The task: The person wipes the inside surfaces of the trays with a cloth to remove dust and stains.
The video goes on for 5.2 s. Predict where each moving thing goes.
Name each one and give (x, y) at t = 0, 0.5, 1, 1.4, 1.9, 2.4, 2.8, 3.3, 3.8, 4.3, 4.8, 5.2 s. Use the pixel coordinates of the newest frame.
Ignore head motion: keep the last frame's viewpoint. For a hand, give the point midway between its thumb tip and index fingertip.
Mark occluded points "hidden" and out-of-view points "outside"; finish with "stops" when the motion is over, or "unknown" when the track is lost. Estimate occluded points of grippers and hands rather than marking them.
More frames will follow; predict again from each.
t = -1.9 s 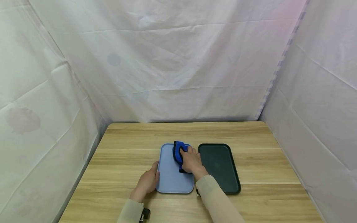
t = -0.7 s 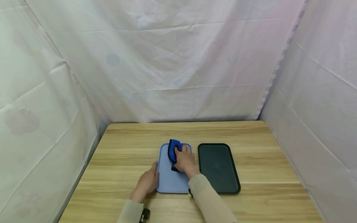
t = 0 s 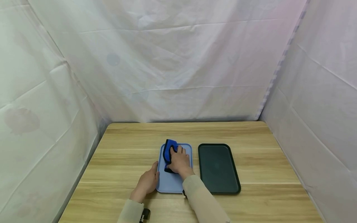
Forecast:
blue cloth with black trim: (169, 154) (166, 154) (165, 156) (164, 158) (164, 160) (163, 163) (163, 165) (163, 168) (164, 170) (168, 170) (172, 170) (174, 170)
right hand: (168, 157) (165, 159) (164, 160) (164, 162) (163, 166) (163, 169) (163, 171) (162, 175) (164, 176) (168, 176) (172, 177) (174, 177)

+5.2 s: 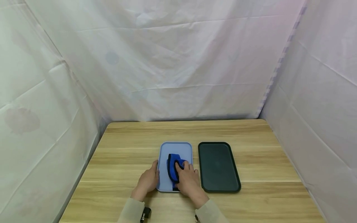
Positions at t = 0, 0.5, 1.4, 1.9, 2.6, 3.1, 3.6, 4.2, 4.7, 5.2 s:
blue cloth with black trim: (174, 168) (176, 169) (178, 165) (178, 161) (179, 157) (179, 155) (179, 153) (178, 152) (178, 151) (175, 151)
right hand: (174, 176) (178, 175) (181, 169) (181, 164) (181, 161) (181, 158) (181, 157) (181, 155) (180, 155) (177, 156)

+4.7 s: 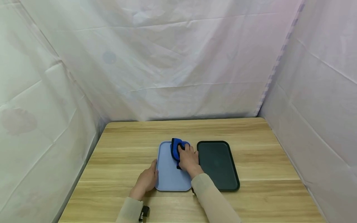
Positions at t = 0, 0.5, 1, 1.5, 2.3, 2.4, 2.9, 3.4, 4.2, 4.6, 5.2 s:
blue cloth with black trim: (177, 151) (174, 151) (171, 151) (169, 151) (165, 152) (165, 152) (165, 152) (164, 153) (164, 156) stops
right hand: (178, 155) (176, 155) (172, 155) (170, 155) (166, 156) (166, 156) (165, 156) (164, 158) (163, 161) stops

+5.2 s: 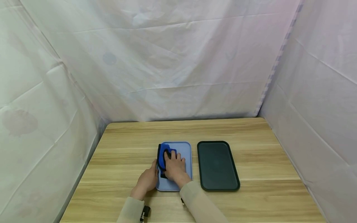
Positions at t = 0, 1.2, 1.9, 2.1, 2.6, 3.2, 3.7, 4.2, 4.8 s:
blue cloth with black trim: (163, 159) (163, 162) (162, 164) (162, 165) (162, 166) (162, 167) (163, 168) (165, 169) (168, 169)
right hand: (163, 163) (163, 167) (162, 170) (162, 170) (162, 172) (162, 173) (163, 174) (165, 175) (170, 175)

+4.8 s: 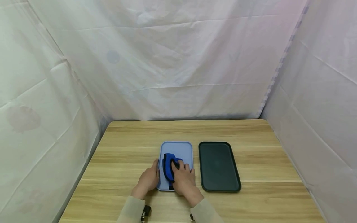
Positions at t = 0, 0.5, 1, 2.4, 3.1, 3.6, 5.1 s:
blue cloth with black trim: (170, 168) (173, 168) (174, 168) (178, 168) (178, 165) (178, 162) (179, 155)
right hand: (171, 174) (174, 174) (175, 175) (180, 174) (181, 170) (181, 167) (180, 160)

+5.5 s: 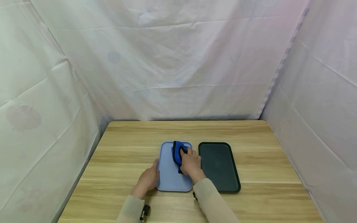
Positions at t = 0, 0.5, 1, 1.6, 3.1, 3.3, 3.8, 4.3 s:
blue cloth with black trim: (179, 154) (179, 152) (179, 151) (178, 151) (171, 152) (170, 153) (168, 155) (167, 157)
right hand: (181, 159) (181, 156) (181, 154) (179, 155) (172, 157) (171, 157) (168, 160) (168, 162)

